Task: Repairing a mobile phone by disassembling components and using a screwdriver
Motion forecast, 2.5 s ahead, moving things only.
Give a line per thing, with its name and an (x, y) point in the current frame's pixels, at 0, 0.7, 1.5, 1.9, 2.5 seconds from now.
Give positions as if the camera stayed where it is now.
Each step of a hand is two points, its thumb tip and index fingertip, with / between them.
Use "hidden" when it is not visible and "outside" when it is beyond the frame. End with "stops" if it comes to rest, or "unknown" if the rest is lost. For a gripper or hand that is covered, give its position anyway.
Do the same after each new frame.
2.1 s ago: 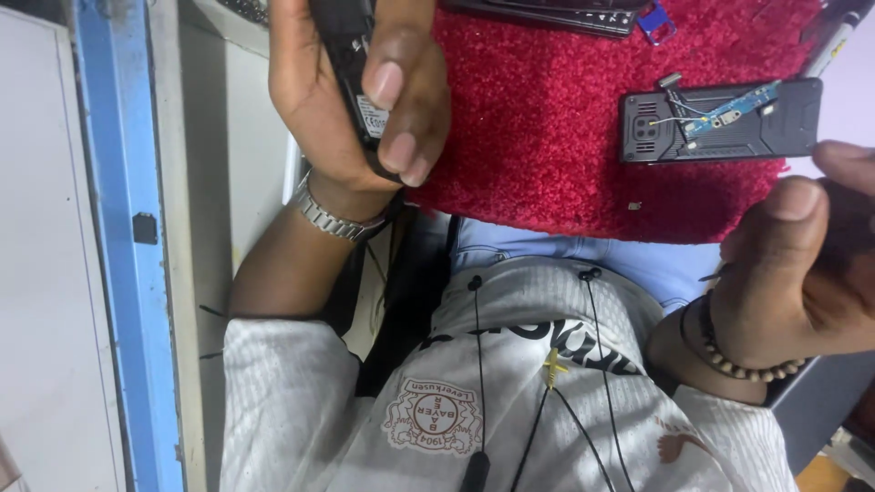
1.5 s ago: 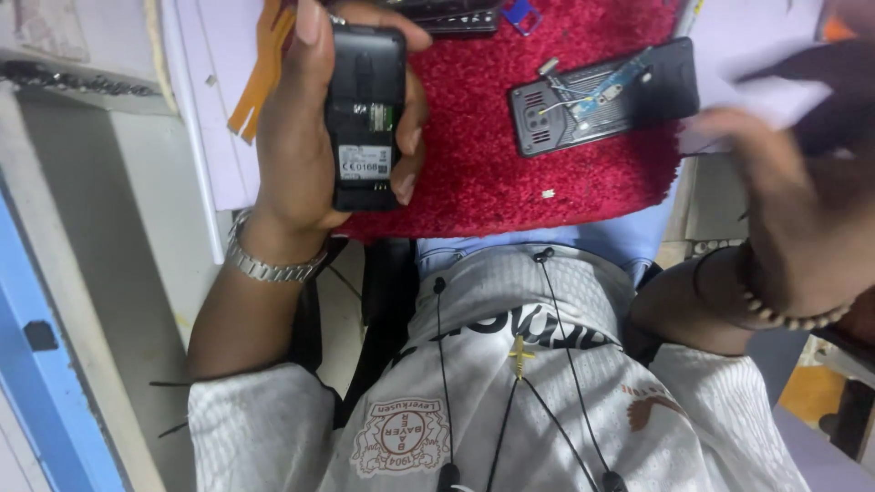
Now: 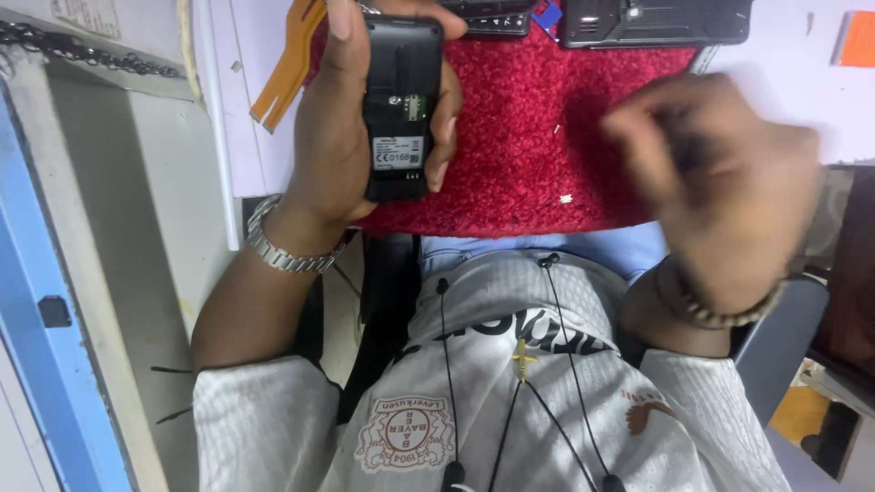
black Nokia keypad phone: (402, 109) (449, 132) (437, 134) (440, 132) (462, 176)
black precision screwdriver: hidden (594, 204) (543, 183) (543, 181) (610, 129)
left hand: (339, 19)/(458, 36) (341, 73)/(516, 50) (335, 41)/(521, 73) (364, 57)/(521, 76) (492, 124)/(516, 108)
right hand: (621, 104)/(656, 101) (519, 164)/(538, 163) (468, 157)/(481, 151) (471, 147)/(487, 139) (542, 93)/(567, 99)

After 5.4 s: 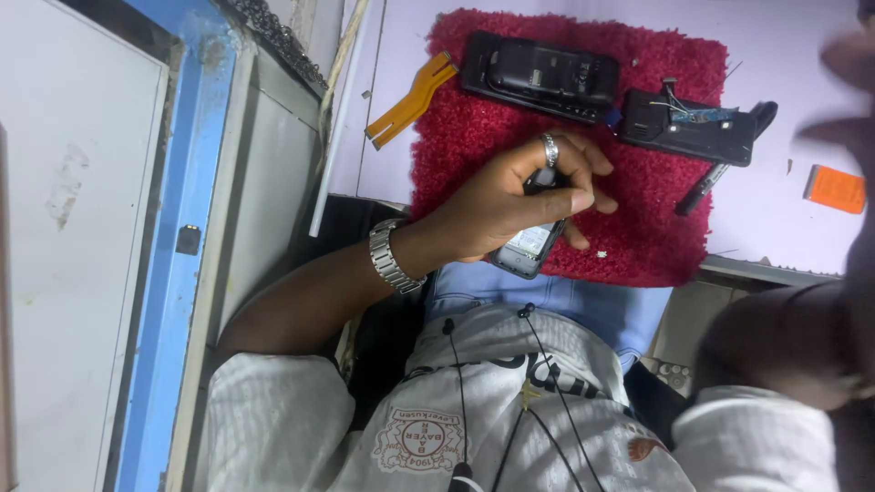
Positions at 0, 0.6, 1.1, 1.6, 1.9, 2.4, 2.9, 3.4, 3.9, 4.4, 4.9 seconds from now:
black Nokia keypad phone: (536, 221) (540, 219) (538, 219) (538, 216) (537, 201) (534, 199) (531, 199) (530, 198) (529, 194) (532, 181) (530, 183)
black precision screwdriver: hidden (727, 224) (723, 219) (721, 205) (718, 205) (644, 201) (634, 199) (621, 220) hidden hidden hidden
left hand: (584, 200)/(585, 198) (577, 191)/(582, 187) (577, 191)/(582, 187) (582, 195)/(588, 176) (513, 132)/(582, 130) (485, 117)/(589, 133) (486, 116)/(592, 135) (488, 125)/(592, 138) (494, 101)/(602, 123) (492, 90)/(595, 126) (495, 89)/(590, 110)

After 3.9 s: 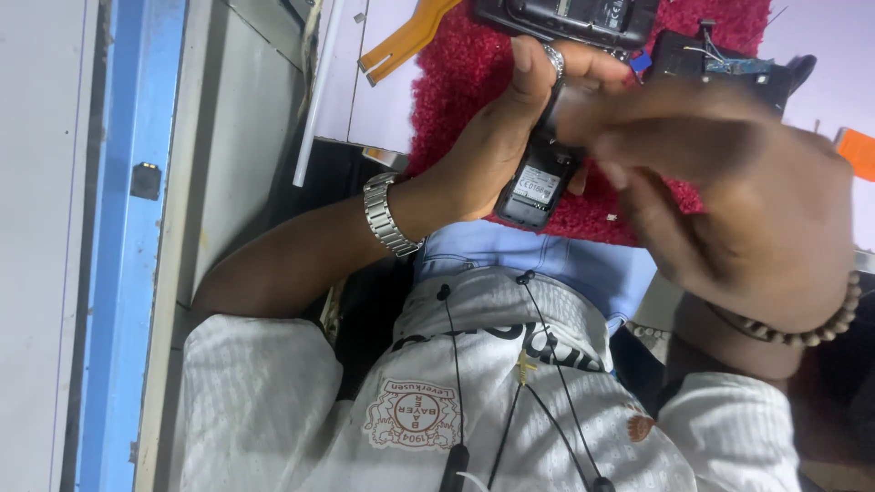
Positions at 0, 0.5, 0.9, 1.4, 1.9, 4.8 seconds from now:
black Nokia keypad phone: (544, 164) (550, 149) (544, 151) (542, 153) (545, 154) (568, 144)
orange phone battery: (857, 152) (857, 152) (857, 152) (857, 152) (857, 152) (808, 180)
left hand: (519, 47)/(630, 85) (518, 32)/(624, 88) (517, 33)/(617, 69) (507, 35)/(620, 83) (512, 35)/(622, 76) (604, 122)/(620, 72)
right hand: (630, 155)/(601, 162) (599, 134)/(594, 136) (563, 164)/(580, 139) (573, 168)/(561, 129) (586, 148)/(588, 165) (844, 178)/(841, 138)

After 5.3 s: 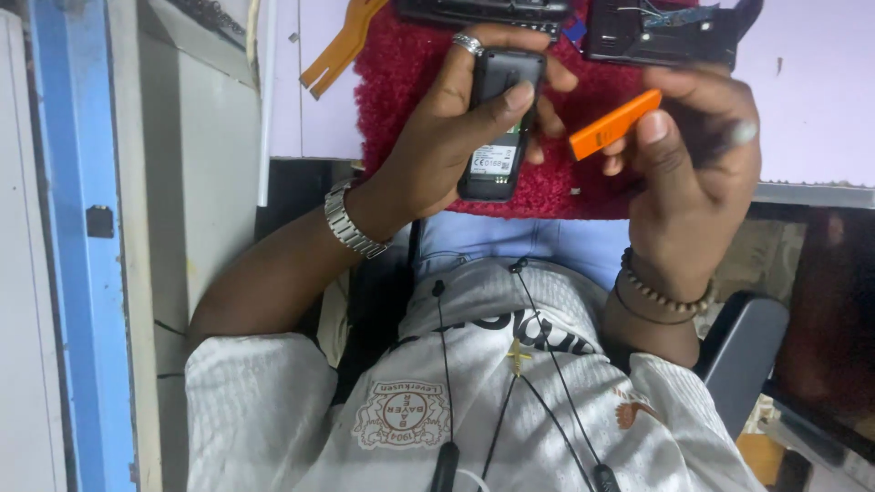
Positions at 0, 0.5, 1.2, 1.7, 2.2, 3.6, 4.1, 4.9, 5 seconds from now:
black Nokia keypad phone: (500, 127) (501, 119) (494, 108) (489, 101) (515, 79) (499, 74) (497, 71) (518, 78) (518, 79)
black precision screwdriver: (725, 141) (592, 168) (524, 189) (485, 213) (582, 158) (654, 181) (670, 196) (622, 110) (623, 126)
orange phone battery: (614, 124) (504, 138) (472, 148) (479, 133) hidden hidden hidden hidden hidden
left hand: (525, 97)/(542, 50) (490, 64)/(540, 44) (465, 60)/(525, 41) (457, 54)/(514, 31) (524, 116)/(528, 42) (518, 115)/(516, 81) (518, 113)/(512, 73) (532, 118)/(527, 71) (531, 118)/(529, 58)
right hand: (654, 115)/(660, 84) (545, 125)/(540, 114) (487, 143)/(492, 106) (456, 203)/(491, 120) (530, 147)/(554, 74) (726, 129)/(688, 118) (783, 159)/(702, 134) (665, 142)/(682, 133) (674, 152)/(691, 141)

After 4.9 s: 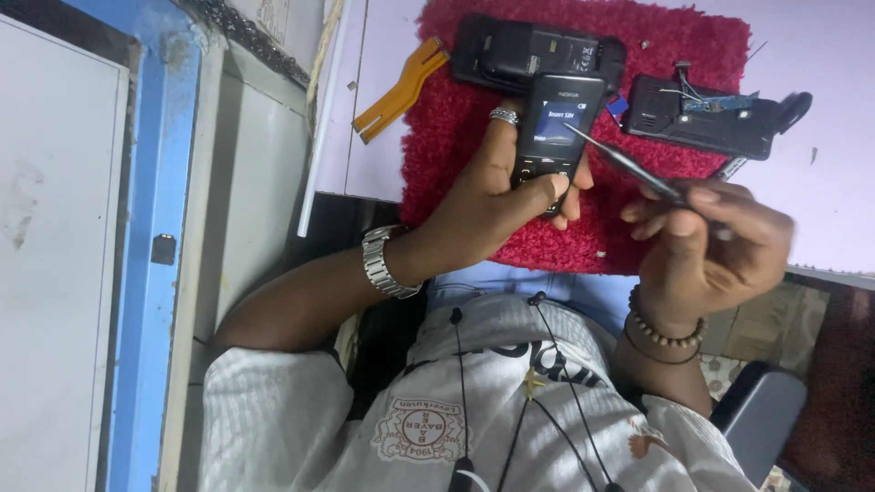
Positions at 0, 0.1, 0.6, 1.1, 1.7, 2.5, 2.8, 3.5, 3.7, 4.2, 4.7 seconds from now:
black precision screwdriver: (649, 179) (649, 193) (644, 202) (659, 187) (660, 189) (637, 186) (637, 184) (643, 185) (632, 195) stops
left hand: (564, 179)/(563, 134) (563, 179)/(565, 122) (557, 181)/(560, 134) (534, 152)/(558, 129) (529, 153)/(559, 132) (545, 167)/(561, 126) (547, 170)/(555, 132) (545, 169)/(556, 131) (530, 153)/(554, 133) (531, 157)/(553, 135) (538, 163)/(560, 135)
right hand: (688, 216)/(705, 208) (696, 226)/(712, 215) (705, 236)/(711, 222) (712, 222)/(713, 208) (714, 229)/(720, 211) (695, 224)/(698, 206) (699, 222)/(698, 202) (700, 224)/(700, 208) (685, 236)/(687, 212) (693, 233)/(689, 211) (686, 235)/(684, 213)

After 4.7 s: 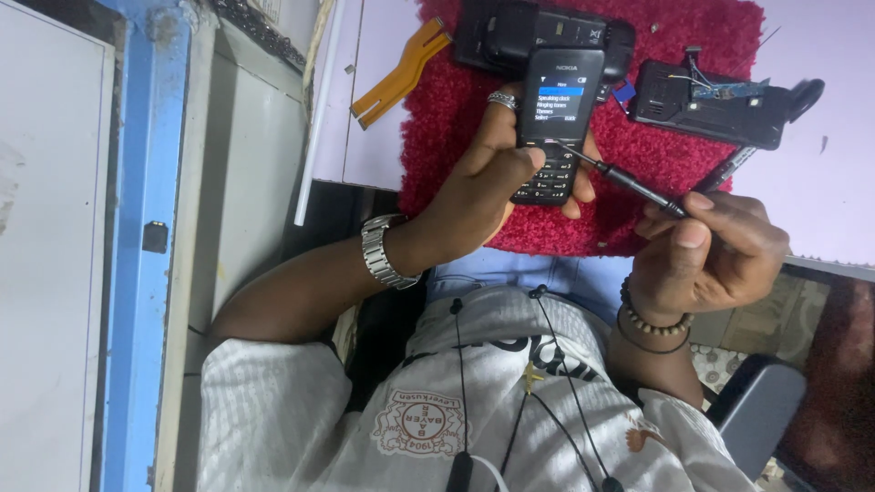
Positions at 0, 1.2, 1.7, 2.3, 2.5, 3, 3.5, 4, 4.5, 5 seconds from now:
black precision screwdriver: (640, 189) (643, 187) (645, 189) (648, 191) (648, 191) (641, 191) (639, 198) (636, 201) (641, 209) (644, 206)
left hand: (545, 153)/(568, 124) (542, 148)/(565, 126) (545, 153)/(566, 128) (556, 159)/(563, 103) (559, 158)/(567, 108) (556, 159)/(568, 115) (553, 162)/(569, 114) (550, 164)/(566, 115) (554, 170)/(564, 114) (551, 169)/(563, 108)

